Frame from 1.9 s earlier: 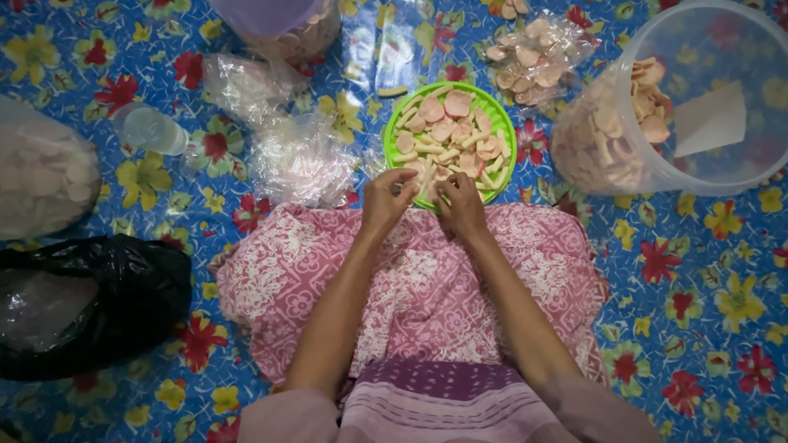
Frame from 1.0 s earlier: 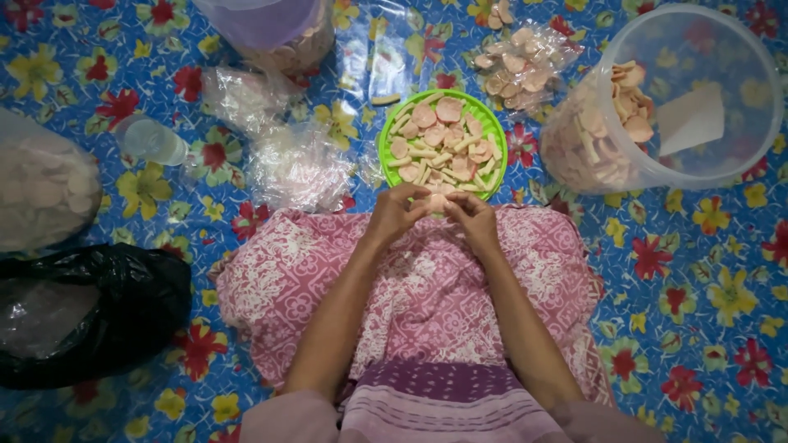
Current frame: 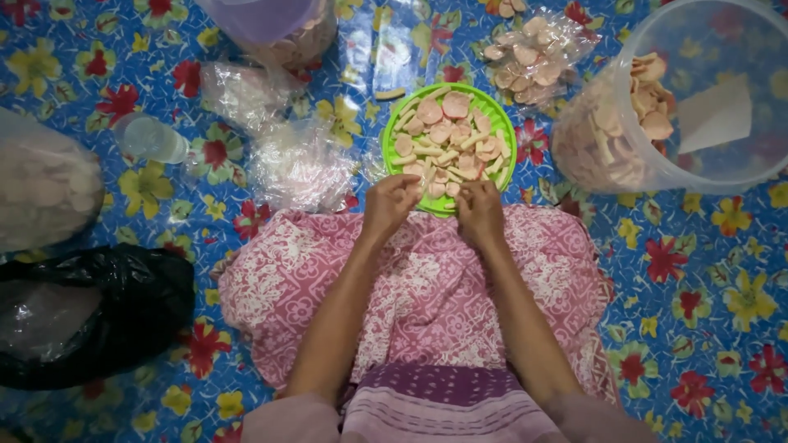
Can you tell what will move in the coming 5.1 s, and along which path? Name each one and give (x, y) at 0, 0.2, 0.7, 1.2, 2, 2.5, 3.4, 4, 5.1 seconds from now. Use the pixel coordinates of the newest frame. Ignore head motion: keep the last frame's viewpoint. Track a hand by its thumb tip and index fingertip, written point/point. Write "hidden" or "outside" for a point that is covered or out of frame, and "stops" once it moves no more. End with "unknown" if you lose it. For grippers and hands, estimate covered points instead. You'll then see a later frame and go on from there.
small clear plastic bag: (421, 197) (420, 196) (433, 203) (439, 212) (433, 216) (431, 222) (432, 224) (423, 220) (242, 139)
left hand: (422, 195)/(420, 178) (425, 196)/(422, 179) (431, 205)/(431, 184) (432, 214)/(436, 194) (427, 214)/(428, 182) (431, 212)/(424, 193) (433, 210)/(431, 208) (413, 187)/(418, 190) (246, 163)/(246, 139)
right hand: (458, 201)/(460, 187) (459, 198)/(463, 195) (459, 194)/(466, 186) (451, 206)/(455, 198) (442, 215)/(448, 188) (438, 220)/(443, 192) (437, 214)/(439, 212) (442, 211)/(444, 214) (465, 200)/(468, 187)

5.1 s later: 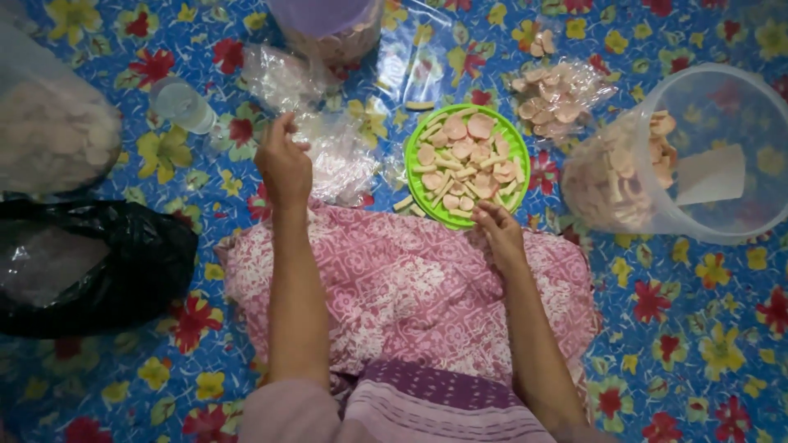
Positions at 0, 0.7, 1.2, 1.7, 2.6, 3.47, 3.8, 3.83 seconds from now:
small clear plastic bag for crackers: (393, 169) (393, 169) (398, 167) (398, 169) (446, 235) stops
left hand: (289, 137)/(295, 114) (333, 141)/(329, 131) (404, 173)/(396, 148) (409, 166)/(401, 166) (452, 213)/(448, 203) (447, 206)/(444, 202) stops
right hand: (479, 213)/(482, 202) (479, 212)/(481, 202) (478, 211)/(479, 200) (477, 211)/(479, 201) (467, 225)/(469, 220) (475, 216)/(474, 208) stops

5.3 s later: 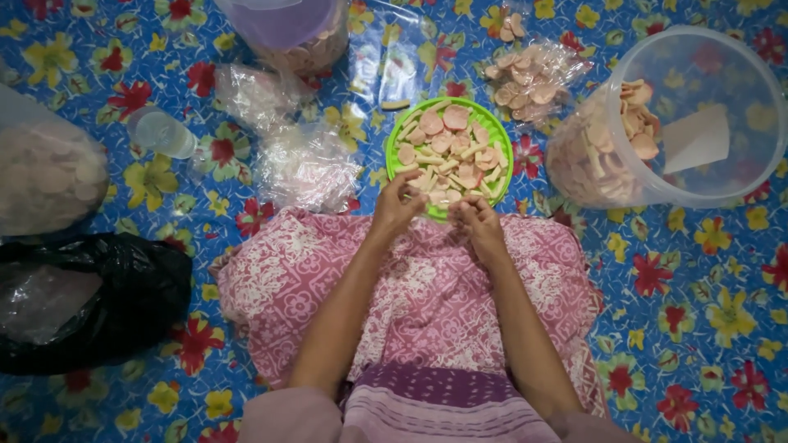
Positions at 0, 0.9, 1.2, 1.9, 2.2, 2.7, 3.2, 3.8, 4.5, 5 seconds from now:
small clear plastic bag for crackers: (432, 218) (439, 227) (435, 227) (434, 225) (434, 222) (434, 221) (437, 226) (422, 199) (433, 206) (440, 215)
left hand: (424, 198)/(417, 170) (448, 218)/(444, 213) (439, 214)/(436, 213) (429, 212)/(436, 200) (430, 205)/(438, 194) (434, 208)/(445, 190) (443, 226)/(445, 203) (426, 195)/(421, 182) (430, 199)/(430, 185) (435, 215)/(438, 199)
right hand: (462, 204)/(462, 200) (442, 220)/(442, 218) (438, 221)/(441, 220) (457, 216)/(447, 211) (449, 215)/(441, 207) (449, 224)/(441, 216) (446, 227)/(443, 219) (466, 193)/(466, 180) (463, 207)/(458, 196) (456, 208)/(452, 196)

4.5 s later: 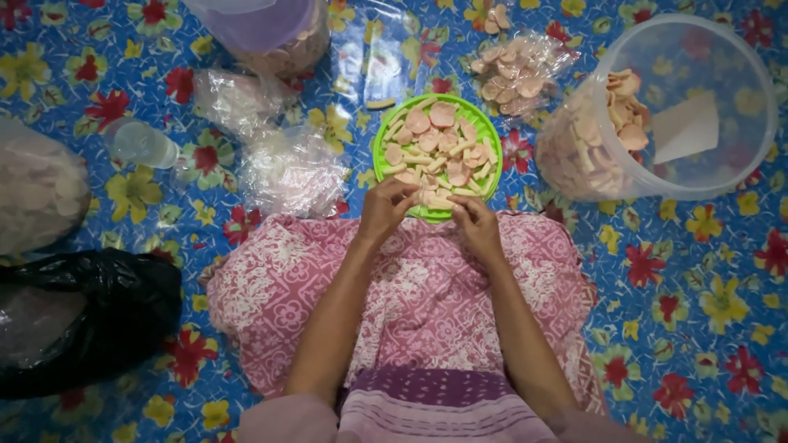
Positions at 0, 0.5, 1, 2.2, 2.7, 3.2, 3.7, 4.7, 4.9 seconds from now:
small clear plastic bag for crackers: (424, 207) (431, 215) (434, 218) (438, 211) (436, 210) (407, 197) (402, 192) (418, 198) (419, 198)
left hand: (420, 200)/(419, 186) (426, 215)/(429, 199) (433, 220)/(437, 203) (434, 215)/(441, 200) (435, 210)/(440, 194) (403, 187)/(405, 174) (399, 181)/(399, 170) (415, 193)/(415, 174) (415, 193)/(415, 173)
right hand: (454, 206)/(449, 195) (447, 207)/(443, 196) (441, 210)/(443, 204) (453, 200)/(455, 201) (442, 207)/(457, 191) (444, 202)/(449, 189) (425, 189)/(422, 176) (451, 205)/(450, 197) (452, 206)/(450, 199)

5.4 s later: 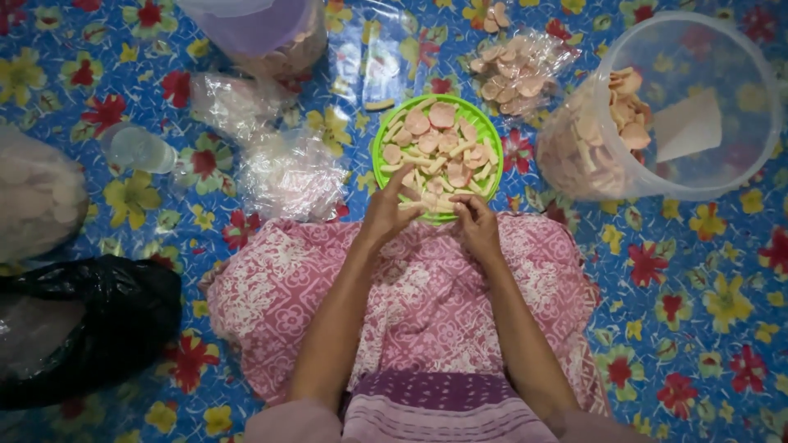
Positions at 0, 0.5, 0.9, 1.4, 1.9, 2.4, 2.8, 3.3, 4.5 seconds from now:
small clear plastic bag for crackers: (426, 209) (431, 210) (431, 211) (431, 217) (402, 209) (407, 207) (411, 204) (414, 208) (423, 219)
left hand: (423, 212)/(414, 164) (425, 209)/(424, 196) (429, 211)/(428, 200) (432, 213)/(431, 206) (404, 191)/(401, 189) (406, 191)/(406, 189) (413, 191)/(411, 187) (419, 197)/(418, 193) (431, 202)/(432, 196)
right hand: (457, 201)/(451, 197) (453, 201)/(449, 196) (442, 208)/(445, 196) (431, 221)/(440, 202) (431, 204)/(435, 197) (423, 198)/(425, 184) (451, 193)/(451, 185) (454, 206)/(455, 199) (432, 217)/(433, 207)

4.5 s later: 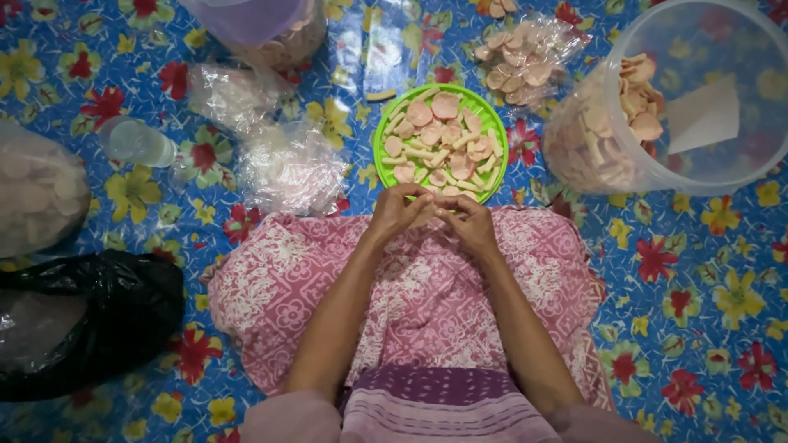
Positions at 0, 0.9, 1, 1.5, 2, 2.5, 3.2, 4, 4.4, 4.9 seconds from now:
small clear plastic bag for crackers: (425, 214) (423, 223) (423, 223) (422, 219) (516, 52) (532, 47) stops
small clear plastic bag: hidden hidden hidden hidden hidden hidden hidden (297, 153) (302, 156) (367, 214)
left hand: (433, 196)/(434, 191) (435, 210)/(433, 204) (433, 207)/(429, 201) (418, 190)/(424, 199) (399, 173)/(400, 160) (380, 167)/(383, 154) (321, 183)/(315, 178) (314, 166)/(315, 166) (304, 153)/(303, 151) (347, 183)/(354, 179)
right hand: (433, 213)/(435, 202) (433, 212)/(436, 205) (431, 213)/(433, 207) (435, 211)/(439, 211) (535, 89)/(547, 80) (460, 193)/(462, 180) (454, 199)/(454, 188) (450, 199)/(451, 188) (450, 199)/(450, 188) (447, 197)/(436, 191)

